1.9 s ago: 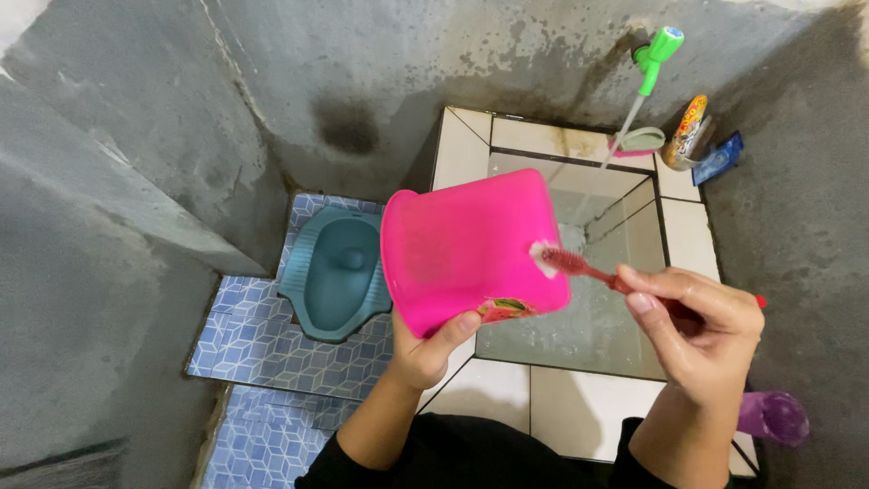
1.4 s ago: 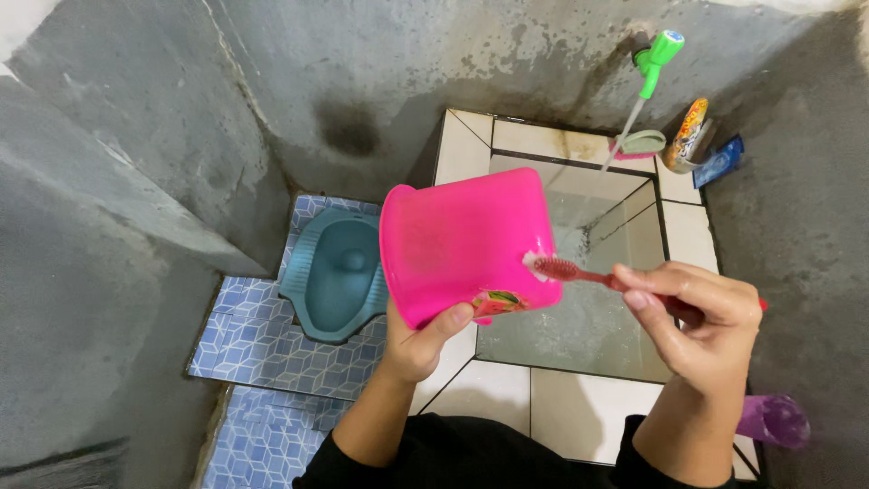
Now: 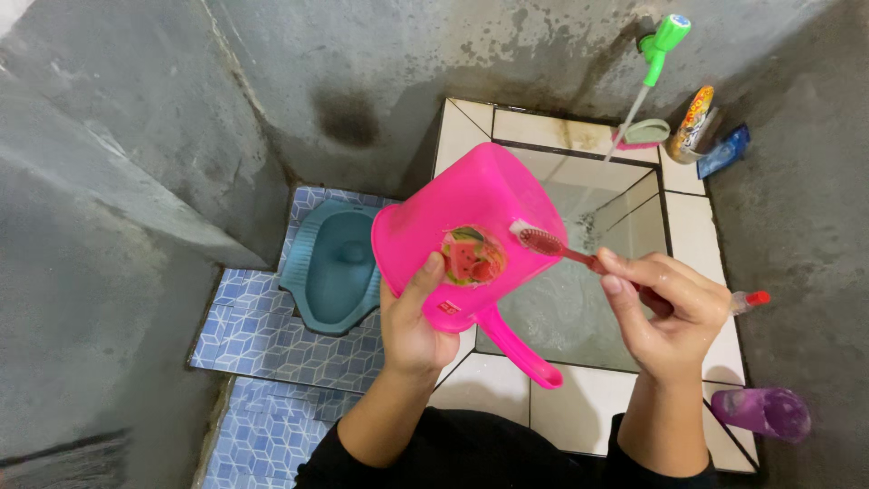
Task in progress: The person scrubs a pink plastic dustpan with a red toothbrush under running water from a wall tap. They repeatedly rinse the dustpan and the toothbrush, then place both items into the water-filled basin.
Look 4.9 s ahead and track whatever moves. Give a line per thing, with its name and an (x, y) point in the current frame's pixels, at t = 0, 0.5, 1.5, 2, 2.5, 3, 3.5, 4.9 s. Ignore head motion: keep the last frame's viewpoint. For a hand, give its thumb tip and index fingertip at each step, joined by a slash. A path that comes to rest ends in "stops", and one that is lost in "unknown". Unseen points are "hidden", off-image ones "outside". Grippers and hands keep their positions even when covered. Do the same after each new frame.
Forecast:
pink plastic water dipper: (470, 238) (468, 240) (440, 233) (475, 242) (491, 248) (462, 238) (454, 239) (453, 242)
red toothbrush: (597, 264) (589, 271) (519, 288) (532, 296) (607, 229) (610, 264) (509, 314) (526, 302)
left hand: (431, 256)/(431, 220) (435, 263)/(439, 227) (421, 264)/(420, 232) (420, 242)/(448, 219) (430, 241)/(451, 217) (402, 236)/(448, 203) (398, 269)/(441, 238) (382, 268)/(435, 229)
right hand: (607, 274)/(613, 255) (601, 279)/(605, 258) (539, 291)/(536, 273) (555, 301)/(551, 282) (617, 248)/(625, 229) (623, 283)/(616, 262) (542, 328)/(525, 307) (552, 316)/(535, 298)

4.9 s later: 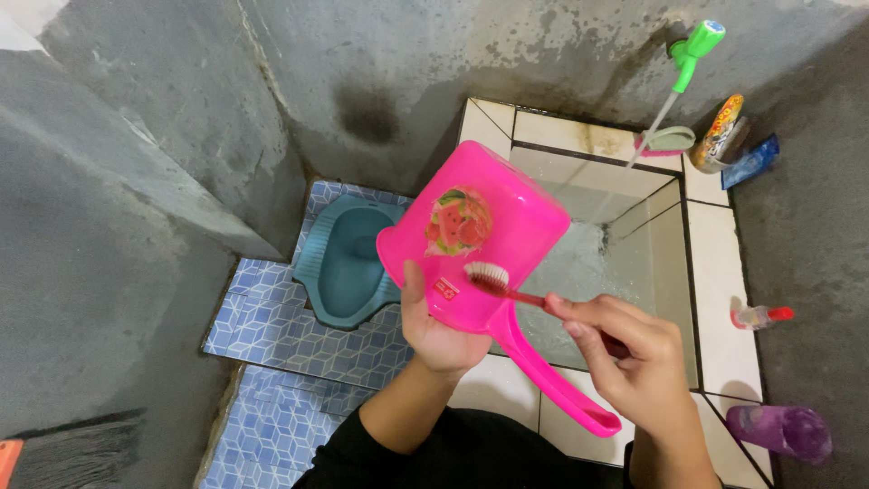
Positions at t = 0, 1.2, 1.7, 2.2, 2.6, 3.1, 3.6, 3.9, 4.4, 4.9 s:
pink plastic water dipper: (475, 239) (479, 242) (492, 252) (493, 249) (490, 246) (496, 252) (494, 250) (491, 247) (498, 245) (504, 249)
red toothbrush: (546, 303) (573, 292) (567, 282) (580, 284) (574, 296) (573, 290) (608, 284) (569, 311) (578, 305) (595, 288)
left hand: (403, 261)/(458, 225) (390, 250)/(448, 206) (407, 261)/(470, 215) (407, 258)/(462, 212) (398, 258)/(462, 215) (405, 256)/(468, 216) (393, 250)/(458, 209) (391, 247)/(457, 207) (392, 238)/(466, 206) (406, 235)/(464, 213)
right hand: (572, 318)/(556, 298) (594, 306)/(589, 286) (592, 301)/(585, 280) (601, 303)/(595, 281) (598, 313)/(590, 292) (599, 303)/(593, 282) (612, 303)/(609, 284) (591, 319)/(584, 300) (601, 312)/(593, 294) (602, 304)/(598, 286)

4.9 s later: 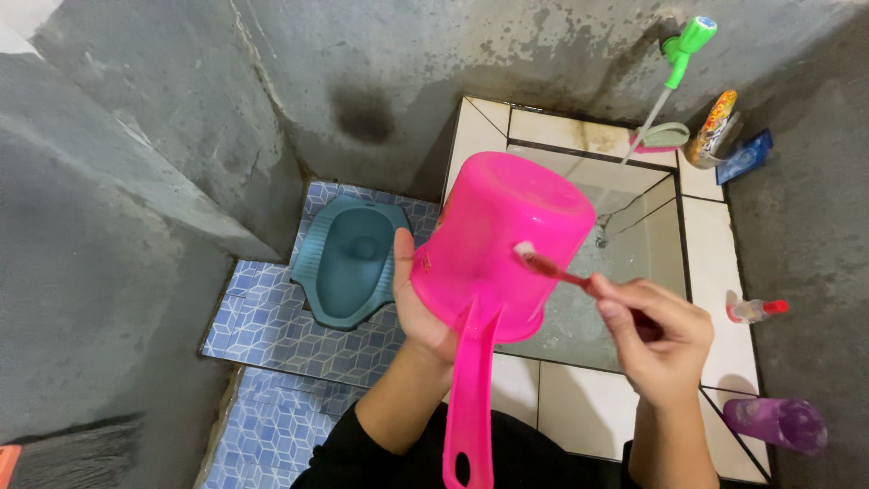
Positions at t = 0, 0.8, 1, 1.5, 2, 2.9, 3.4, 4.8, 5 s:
pink plastic water dipper: (500, 247) (496, 244) (506, 252) (491, 244) (484, 251) (474, 251) (475, 252) (484, 248) (482, 250)
red toothbrush: (591, 285) (572, 313) (617, 270) (612, 266) (617, 252) (579, 285) (572, 282) (588, 288) (580, 294)
left hand: (402, 234)/(460, 212) (408, 236)/(462, 223) (416, 237)/(467, 227) (394, 241)/(450, 212) (389, 266)/(447, 218) (409, 276)/(450, 228) (417, 286)/(450, 235) (405, 260)/(456, 214) (403, 254)/(454, 214)
right hand: (598, 301)/(594, 284) (594, 318)/(587, 300) (622, 289)/(622, 267) (621, 282)/(622, 260) (624, 270)/(628, 249) (593, 295)/(589, 277) (591, 299)/(587, 280) (597, 302)/(594, 283) (594, 304)/(590, 287)

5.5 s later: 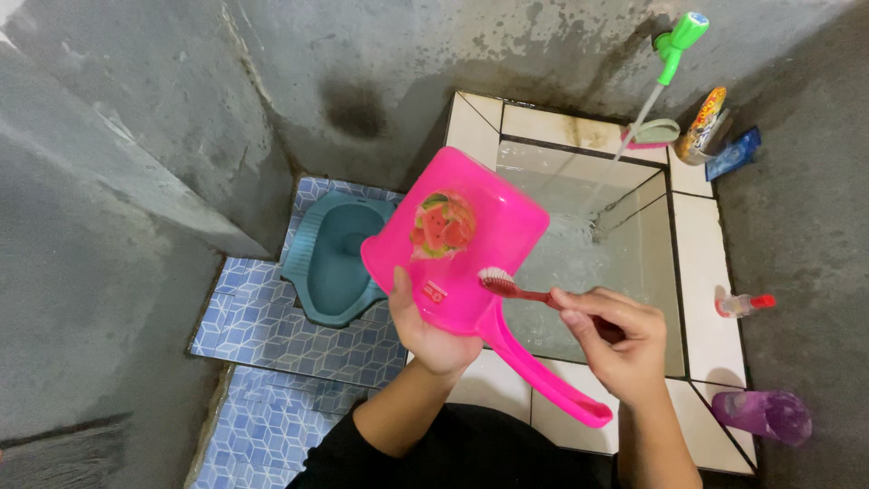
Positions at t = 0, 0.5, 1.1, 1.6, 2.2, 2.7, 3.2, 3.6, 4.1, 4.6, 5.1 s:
pink plastic water dipper: (458, 243) (454, 244) (457, 253) (436, 256) (413, 296) (433, 281) (471, 253) (468, 252) (444, 239) (400, 239) (407, 235)
red toothbrush: (553, 299) (561, 282) (578, 252) (547, 252) (480, 303) (466, 341) (462, 335) (459, 330) (455, 324) stops
left hand: (395, 269)/(436, 222) (418, 298)/(448, 248) (441, 309)/(471, 270) (377, 252)/(415, 224) (370, 290)/(386, 282) (388, 272)/(405, 267) (424, 244)/(444, 239) (421, 245)/(444, 237) (407, 240)/(426, 227) (377, 253)/(395, 234) (395, 248)/(401, 238)
right hand: (570, 306)/(564, 290) (574, 293)/(570, 275) (584, 274)/(580, 254) (557, 267)/(554, 245) (485, 323)/(477, 312) (476, 311)/(476, 304) (546, 273)/(529, 268) (539, 281)/(520, 271) (526, 218)/(513, 219) (408, 180)/(407, 197) (520, 207)/(499, 209)

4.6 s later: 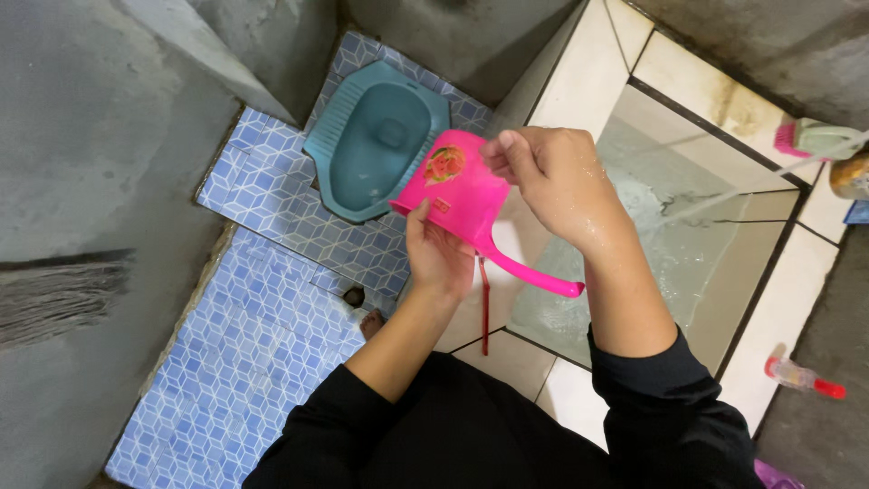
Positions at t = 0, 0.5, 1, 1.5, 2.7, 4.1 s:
pink plastic water dipper: (458, 189) (465, 188) (532, 230) (535, 225) (590, 216) (539, 256)
left hand: (423, 201)/(453, 179) (449, 202)/(459, 187) (529, 220)/(532, 211) (539, 220)/(540, 213) (609, 273)/(614, 259) (528, 243)/(524, 237)
right hand: (505, 132)/(492, 151) (620, 187)/(591, 178) (575, 258)/(558, 237) (580, 238)/(567, 221) (624, 224)/(651, 192) (568, 257)/(572, 257)

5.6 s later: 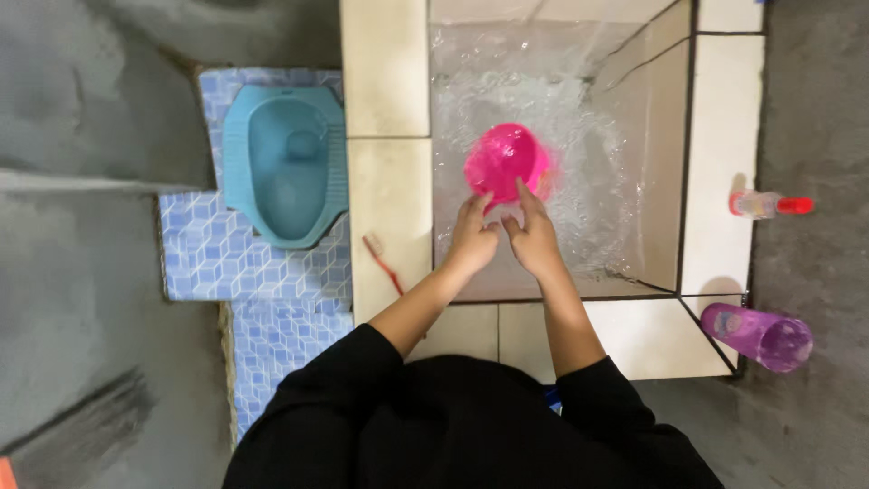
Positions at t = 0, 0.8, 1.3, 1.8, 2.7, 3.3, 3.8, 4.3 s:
pink plastic water dipper: (506, 163) (531, 171) stops
red toothbrush: (395, 280) (403, 272) (476, 260) (464, 261) (353, 268) (359, 266) (337, 242) (350, 219)
left hand: (493, 223)/(486, 193) (409, 260)/(402, 236) (484, 242)/(486, 220) (470, 228)/(460, 201) (320, 240)/(321, 214) (327, 230)/(333, 228) (322, 235)/(303, 228) (326, 248)/(339, 235)
right hand: (505, 213)/(521, 178) (412, 277)/(401, 255) (502, 207)/(482, 207) (508, 197)/(487, 200) (315, 198)/(311, 215) (298, 222)/(293, 221) (331, 250)/(320, 232) (351, 219)/(351, 223)

